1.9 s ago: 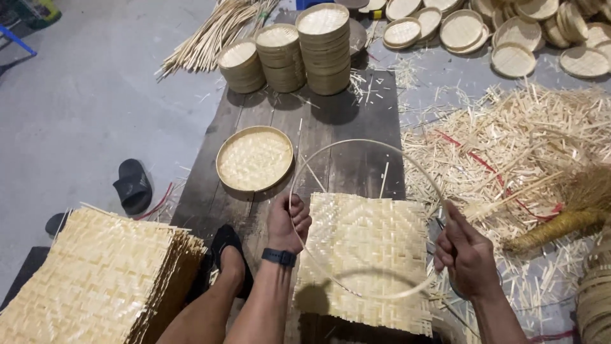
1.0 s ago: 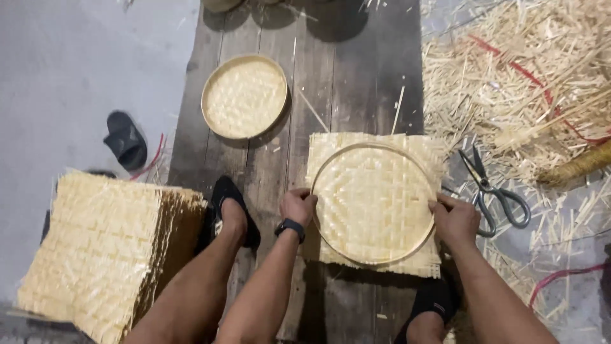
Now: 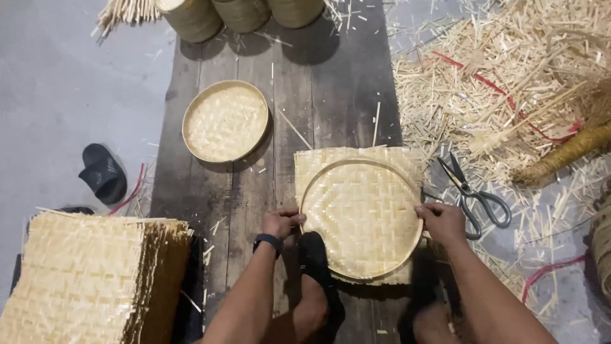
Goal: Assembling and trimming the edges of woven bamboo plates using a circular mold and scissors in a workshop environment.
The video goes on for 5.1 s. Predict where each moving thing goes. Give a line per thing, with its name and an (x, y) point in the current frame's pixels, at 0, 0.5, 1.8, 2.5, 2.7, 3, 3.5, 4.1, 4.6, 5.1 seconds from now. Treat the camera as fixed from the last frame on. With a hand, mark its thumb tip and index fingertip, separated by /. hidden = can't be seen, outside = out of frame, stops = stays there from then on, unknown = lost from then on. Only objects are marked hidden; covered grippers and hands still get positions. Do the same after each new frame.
thin bamboo hoop: (361, 219) (377, 216) (375, 213) (368, 218) (368, 218) (368, 205) (379, 208) (378, 198) (378, 203) (374, 207)
woven bamboo sheet: (360, 216) (375, 209) (375, 211) (368, 218) (368, 218) (368, 205) (379, 207) (380, 198) (381, 203) (374, 207)
large dark scissors: (471, 196) (471, 196) (471, 196) (471, 196) (471, 196) (471, 196) (471, 196) (463, 215) (443, 203) (444, 207)
left hand: (303, 217)/(300, 213) (366, 158)/(363, 152) (343, 159)/(334, 172) (274, 193)/(282, 199) (292, 196)/(292, 208) (299, 189)/(313, 196) (310, 183)/(311, 203) (410, 201)/(382, 169) (406, 211)/(384, 172) (397, 232)/(395, 189)
right hand: (419, 210)/(423, 209) (350, 276)/(348, 236) (404, 168)/(404, 182) (496, 191)/(513, 203) (452, 206)/(448, 207) (428, 188)/(417, 199) (450, 202)/(448, 205) (471, 234)/(475, 224) (447, 211)/(450, 200) (453, 214)/(456, 203)

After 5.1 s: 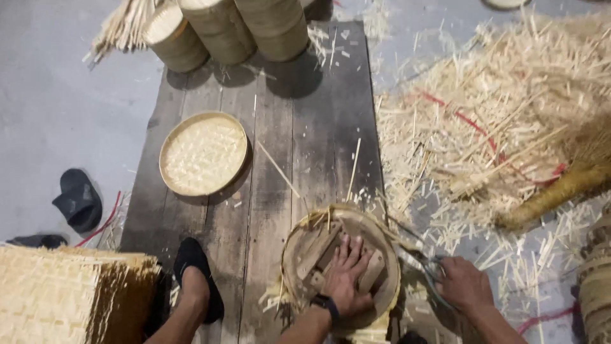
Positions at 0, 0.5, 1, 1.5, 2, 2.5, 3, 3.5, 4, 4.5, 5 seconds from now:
thin bamboo hoop: (342, 270) (348, 276) (352, 275) (354, 273) (352, 280) (355, 286) (353, 272) (349, 277) (352, 271) (352, 271) (358, 279)
woven bamboo sheet: (342, 270) (348, 276) (352, 275) (354, 273) (353, 278) (355, 283) (353, 272) (349, 275) (352, 269) (352, 271) (358, 279)
round wooden mold: (341, 269) (347, 276) (349, 274) (352, 272) (350, 278) (352, 285) (350, 272) (346, 276) (350, 271) (350, 272) (355, 279)
large dark scissors: (426, 266) (421, 252) (413, 241) (419, 251) (428, 262) (433, 273) (430, 262) (430, 261) (430, 268) (422, 257) (414, 254)
left hand: (369, 297)/(369, 247) (361, 310)/(382, 268) (400, 296)/(362, 257) (374, 301)/(367, 265) (358, 312)/(369, 274) (386, 292)/(356, 246) (369, 311)/(367, 254) (386, 268)/(343, 243) (386, 291)/(353, 249) (378, 303)/(360, 256) (369, 319)/(371, 268)
right hand: (435, 276)/(439, 262) (432, 266)/(437, 249) (430, 254)/(434, 241) (426, 255)/(434, 245) (439, 270)/(442, 265) (440, 276)/(441, 268) (444, 271)/(448, 262) (446, 268)/(451, 264) (436, 278)/(446, 271) (427, 260)/(431, 244) (421, 254)/(434, 262)

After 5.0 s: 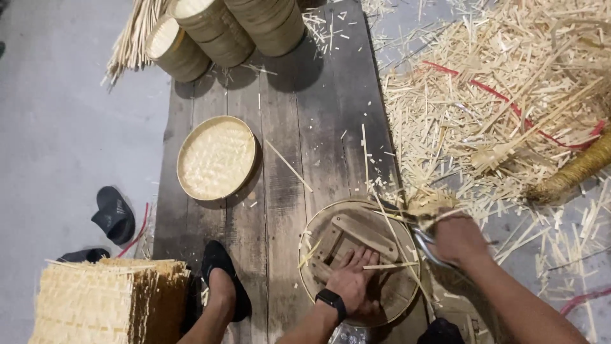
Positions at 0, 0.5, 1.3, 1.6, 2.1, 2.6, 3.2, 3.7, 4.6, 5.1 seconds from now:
thin bamboo hoop: (360, 264) (358, 266) (358, 272) (364, 272) (365, 271) (368, 275) (367, 275) (369, 278) (361, 267) (340, 249)
woven bamboo sheet: (360, 264) (358, 266) (358, 272) (364, 272) (365, 271) (368, 275) (367, 275) (369, 278) (361, 267) (338, 250)
round wooden mold: (359, 264) (358, 266) (357, 271) (363, 271) (363, 270) (365, 274) (365, 277) (366, 278) (361, 265) (359, 260)
large dark scissors: (419, 233) (409, 227) (463, 205) (464, 256) (467, 242) (464, 250) (476, 245) stops
left hand: (376, 301)/(374, 251) (359, 298)/(376, 263) (349, 318)/(356, 280) (403, 299)/(369, 267) (406, 297)/(365, 257) (398, 294)/(367, 266) (378, 219)/(370, 216) (320, 234)/(312, 233) (328, 304)/(321, 302) (333, 284)/(312, 251)
right hand: (425, 232)/(441, 239) (419, 229)/(433, 231) (459, 215)/(469, 199) (466, 263)/(479, 248) (463, 253)/(472, 257) (460, 263)/(460, 251) (415, 264)/(418, 267) (422, 296)/(424, 298) (411, 281)/(422, 279) (363, 251)/(355, 255)

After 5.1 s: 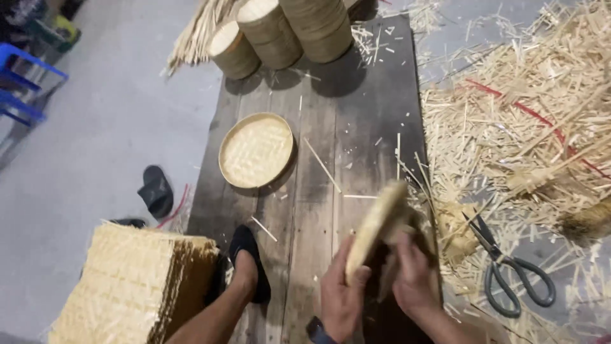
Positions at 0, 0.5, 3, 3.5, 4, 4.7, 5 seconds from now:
thin bamboo hoop: (376, 232) (332, 204) (246, 145) stops
woven bamboo sheet: (374, 232) (332, 204) (246, 146) stops
round wooden mold: (390, 250) hidden (367, 238) stops
woven bamboo sheet: (119, 289) (119, 289) (119, 289) (115, 284) (76, 223) (384, 246) (376, 252)
left hand: (365, 265)/(346, 235) (278, 179)/(282, 185) (176, 265)/(141, 232) (147, 306)/(120, 290) (33, 268)/(31, 259) (315, 239)/(294, 228) (318, 249)/(308, 246)

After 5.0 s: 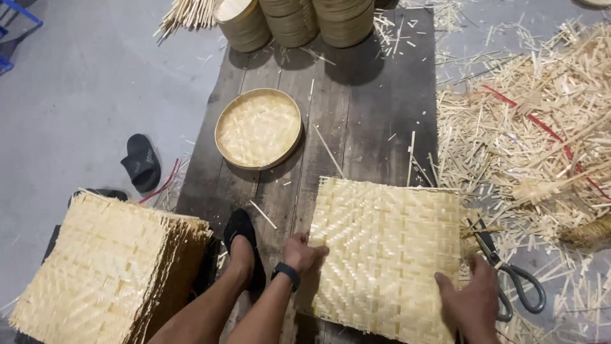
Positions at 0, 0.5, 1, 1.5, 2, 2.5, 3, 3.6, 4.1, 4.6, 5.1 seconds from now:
woven bamboo sheet: (385, 258) (427, 271) (378, 249) (377, 260) stops
thin bamboo hoop: hidden hidden hidden hidden hidden hidden (458, 314) (415, 273) (407, 271) (397, 253) (385, 254)
left hand: (327, 249)/(315, 244) (328, 253)/(320, 251) (322, 244)/(313, 235) (367, 271)/(372, 247) (364, 272)/(366, 251) (375, 269)/(373, 245) (413, 217)/(421, 232) (297, 196)/(302, 215) (301, 206)/(304, 224) (297, 212)/(302, 228) (304, 231)/(308, 226)
right hand: (434, 275)/(456, 261) (386, 321)/(389, 300) (372, 277)/(373, 245) outside outside unknown

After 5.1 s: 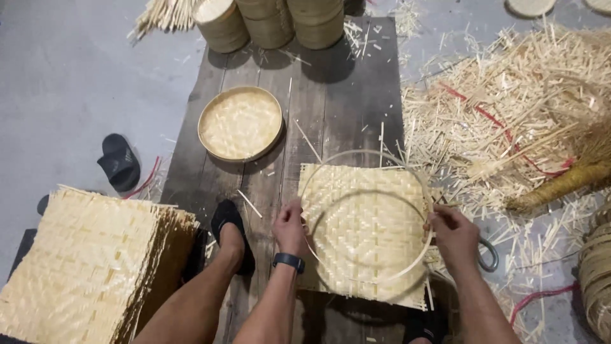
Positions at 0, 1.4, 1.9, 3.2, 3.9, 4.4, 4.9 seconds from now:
woven bamboo sheet: (364, 234) (364, 234) (363, 220) (374, 223) (370, 230) (363, 223) (371, 223)
thin bamboo hoop: (367, 216) (359, 231) (365, 230) (374, 226) (370, 233) (363, 224) (371, 225)
left hand: (295, 204)/(298, 201) (301, 229)/(300, 222) (324, 198)/(320, 194) (363, 169)/(361, 173) (334, 185)/(332, 189) (285, 195)/(288, 202) (299, 201)/(311, 204)
right hand: (432, 213)/(434, 206) (412, 232)/(421, 232) (362, 256)/(377, 221) (406, 181)/(406, 197) (411, 187)/(409, 206) (478, 202)/(484, 205) (437, 212)/(419, 219)

